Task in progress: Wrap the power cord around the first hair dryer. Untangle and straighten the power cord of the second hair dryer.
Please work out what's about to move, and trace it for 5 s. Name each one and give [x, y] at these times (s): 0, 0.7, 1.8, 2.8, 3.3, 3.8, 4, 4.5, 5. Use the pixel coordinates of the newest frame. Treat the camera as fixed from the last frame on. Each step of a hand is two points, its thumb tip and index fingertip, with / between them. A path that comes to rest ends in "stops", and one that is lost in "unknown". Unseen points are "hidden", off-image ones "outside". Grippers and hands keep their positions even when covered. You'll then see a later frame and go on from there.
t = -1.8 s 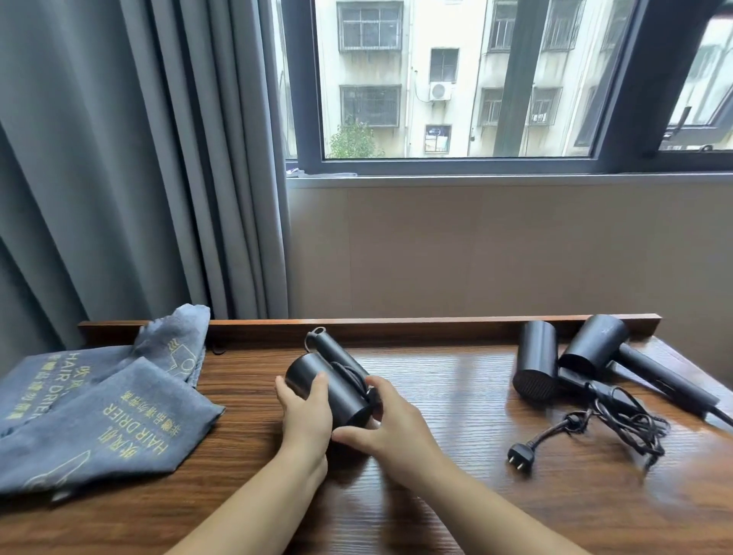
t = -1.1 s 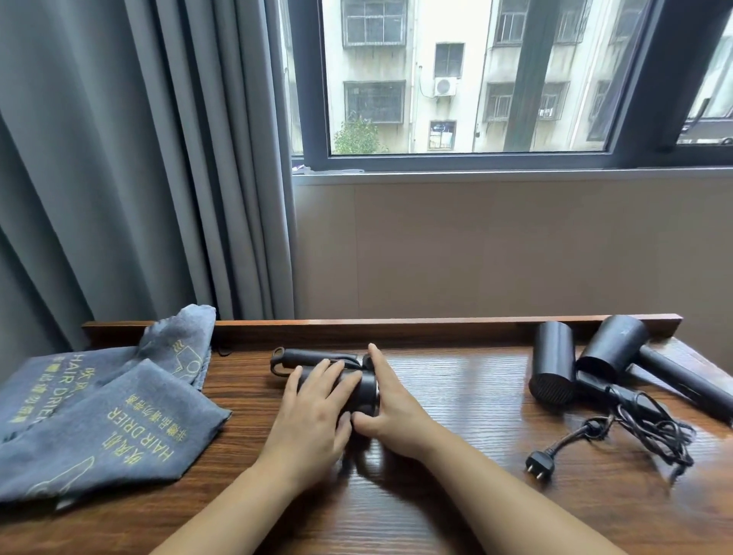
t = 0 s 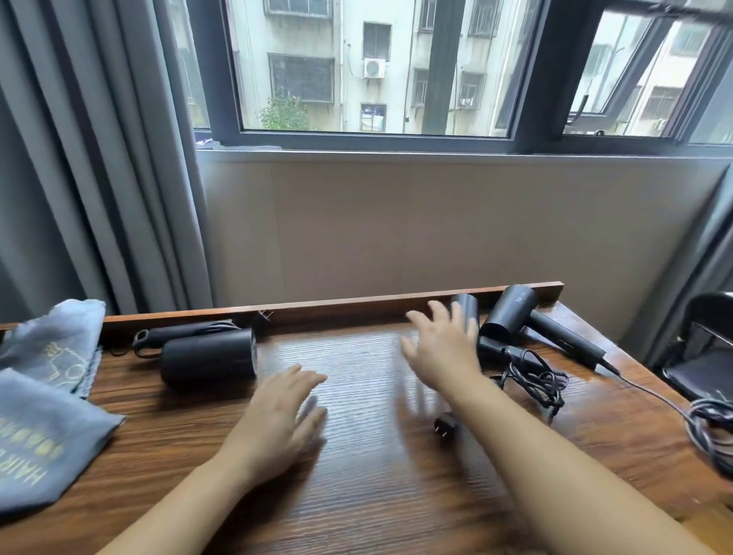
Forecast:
black hair dryer with extended handle: [471, 324] [360, 384] [167, 469] [136, 446] stops
tangled black power cord with plug: [534, 380] [457, 427] [348, 439] [322, 358] [327, 347] [326, 353] [327, 355] [334, 373] [331, 365]
left hand: [322, 409]/[325, 377] [289, 386]/[298, 373] [216, 403]/[186, 433] [314, 353]/[321, 355] [323, 366]/[338, 337] [337, 366]/[337, 361] [340, 369]/[337, 369] [334, 395]/[343, 384] [331, 372]/[336, 368]
right hand: [405, 337]/[410, 316] [340, 428]/[339, 407] [355, 469]/[343, 394] [349, 382]/[353, 357] [369, 347]/[369, 347] [387, 316]/[409, 297] [366, 316]/[380, 299] [370, 324]/[385, 304] [353, 340]/[371, 313]

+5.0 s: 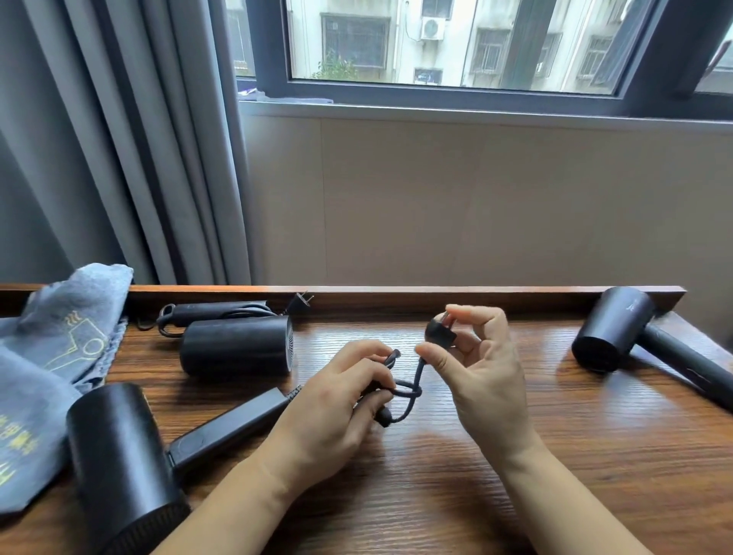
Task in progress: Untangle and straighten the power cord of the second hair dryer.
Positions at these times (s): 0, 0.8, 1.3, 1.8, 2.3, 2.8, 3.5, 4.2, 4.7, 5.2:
tangled black power cord with plug: [393, 390] [361, 379] [367, 385] [381, 380] [356, 362] [366, 359] [373, 366] [374, 374] [346, 355] [355, 357]
left hand: [385, 389]/[393, 385] [362, 362]/[367, 351] [369, 366]/[384, 348] [367, 360]/[378, 349] [345, 346]/[356, 334] [360, 362]/[369, 334] [372, 377]/[388, 345] [368, 368]/[382, 341] [318, 333]/[333, 316] [336, 350]/[350, 320]
right hand: [418, 351]/[445, 316] [389, 381]/[382, 349] [406, 370]/[376, 347] [412, 338]/[402, 330] [435, 357]/[436, 348] [505, 312]/[509, 327] [460, 332]/[490, 288] [391, 377]/[398, 370] [418, 381]/[396, 394] [432, 342]/[420, 321]

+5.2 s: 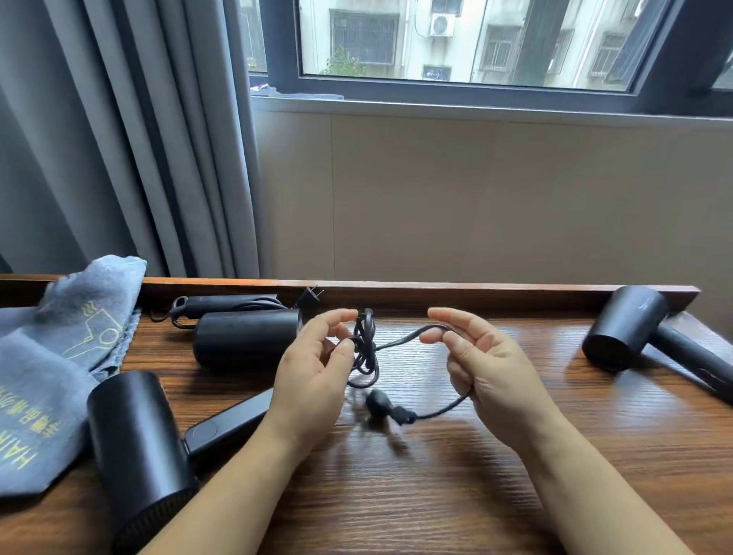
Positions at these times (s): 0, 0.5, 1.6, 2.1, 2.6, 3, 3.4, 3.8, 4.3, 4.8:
tangled black power cord with plug: [365, 350] [377, 383] [383, 383] [358, 337] [395, 387] [396, 395] [369, 350] [360, 337] [371, 352] [370, 362]
left hand: [347, 342]/[361, 313] [351, 359]/[354, 333] [369, 357]/[349, 362] [329, 321]/[316, 333] [376, 360]/[363, 361] [384, 367]/[386, 359] [339, 328]/[345, 332] [333, 321]/[336, 324] [344, 330]/[348, 332] [345, 332]/[349, 335]
right hand: [442, 337]/[430, 315] [436, 357]/[419, 356] [402, 375]/[385, 376] [395, 372]/[393, 352] [457, 328]/[436, 323] [428, 355]/[404, 351] [429, 342]/[432, 372] [404, 359]/[396, 368] [444, 326]/[435, 351] [413, 396]/[422, 398]

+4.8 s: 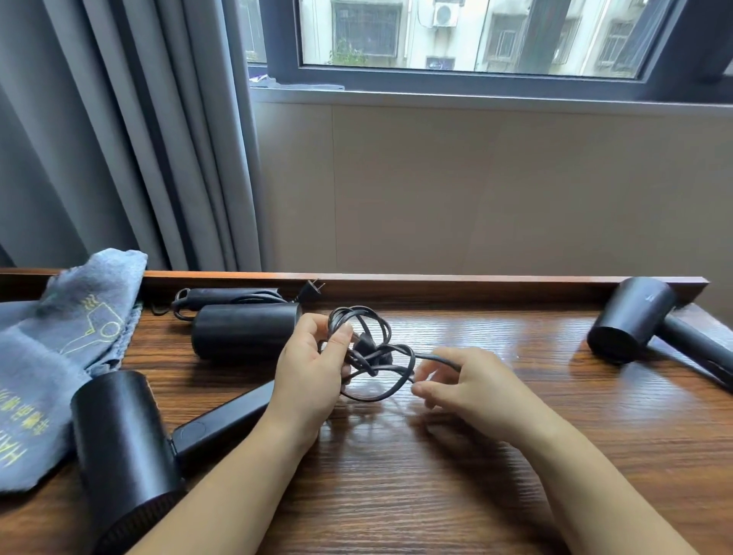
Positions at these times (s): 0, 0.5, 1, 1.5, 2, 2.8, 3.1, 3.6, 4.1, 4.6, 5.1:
tangled black power cord with plug: [371, 355] [387, 356] [390, 357] [385, 356] [369, 343] [384, 363] [376, 369] [376, 372] [374, 381] [388, 366] [393, 372]
left hand: [346, 324]/[350, 327] [370, 338]/[374, 315] [398, 386]/[394, 361] [390, 360]/[385, 340] [369, 349]/[368, 325] [382, 378]/[384, 339] [379, 362]/[384, 347] [369, 362]/[361, 380] [377, 371]/[368, 390] [361, 342]/[371, 362] [372, 338]/[384, 342]
right hand: [415, 388]/[424, 390] [423, 354]/[426, 379] [421, 354]/[387, 357] [410, 354]/[398, 376] [468, 316]/[494, 320] [461, 308]/[466, 339] [456, 314]/[445, 339] [419, 333]/[421, 344] [366, 424]/[399, 318] [414, 372]/[403, 338] [426, 362]/[399, 343]

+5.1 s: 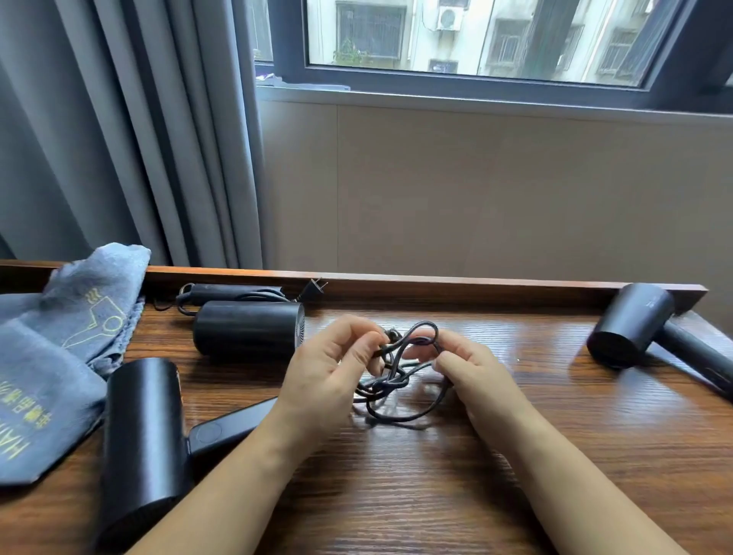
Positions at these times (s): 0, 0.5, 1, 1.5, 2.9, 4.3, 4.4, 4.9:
tangled black power cord with plug: [396, 372] [416, 365] [421, 382] [405, 373] [370, 368] [380, 363] stops
left hand: [376, 337]/[388, 342] [405, 367]/[402, 339] [402, 396]/[421, 392] [381, 388]/[404, 389] [332, 319]/[355, 338] [376, 335]/[355, 310] [373, 330]/[350, 318] [371, 332]/[351, 317]
right hand: [428, 363]/[402, 344] [464, 317]/[452, 333] [479, 315]/[470, 318] [519, 291]/[498, 291] [423, 369]/[410, 372] [436, 368]/[417, 344] [438, 368]/[420, 332] [461, 347]/[445, 350]

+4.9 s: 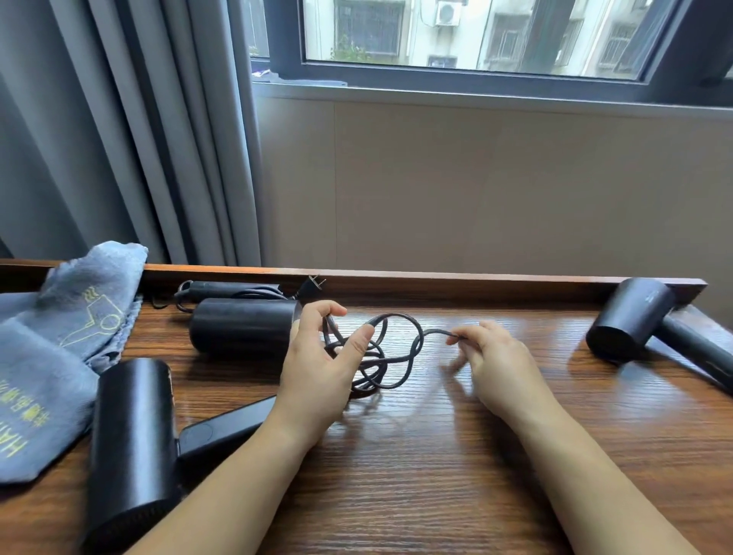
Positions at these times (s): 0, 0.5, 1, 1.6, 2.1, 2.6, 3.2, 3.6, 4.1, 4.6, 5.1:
tangled black power cord with plug: [380, 354] [377, 356] [380, 372] [377, 368] [370, 351] [362, 343] [392, 371] [389, 384] [386, 389] [393, 387] [412, 387]
left hand: [368, 327]/[348, 313] [373, 333]/[354, 317] [380, 340]/[358, 322] [343, 306]/[340, 314] [325, 308]/[332, 309] [340, 298]/[326, 305] [380, 346]/[377, 330] [385, 345]/[366, 376] [345, 306]/[361, 363] [380, 335]/[374, 351] [408, 395]/[390, 317]
right hand: [459, 343]/[443, 345] [429, 344]/[406, 336] [399, 384]/[396, 314] [396, 385]/[414, 330] [393, 387]/[394, 377] [487, 301]/[465, 278] [453, 330]/[452, 340] [396, 374]/[395, 334] [420, 348]/[412, 325] [414, 353]/[414, 356] [532, 291]/[521, 295]

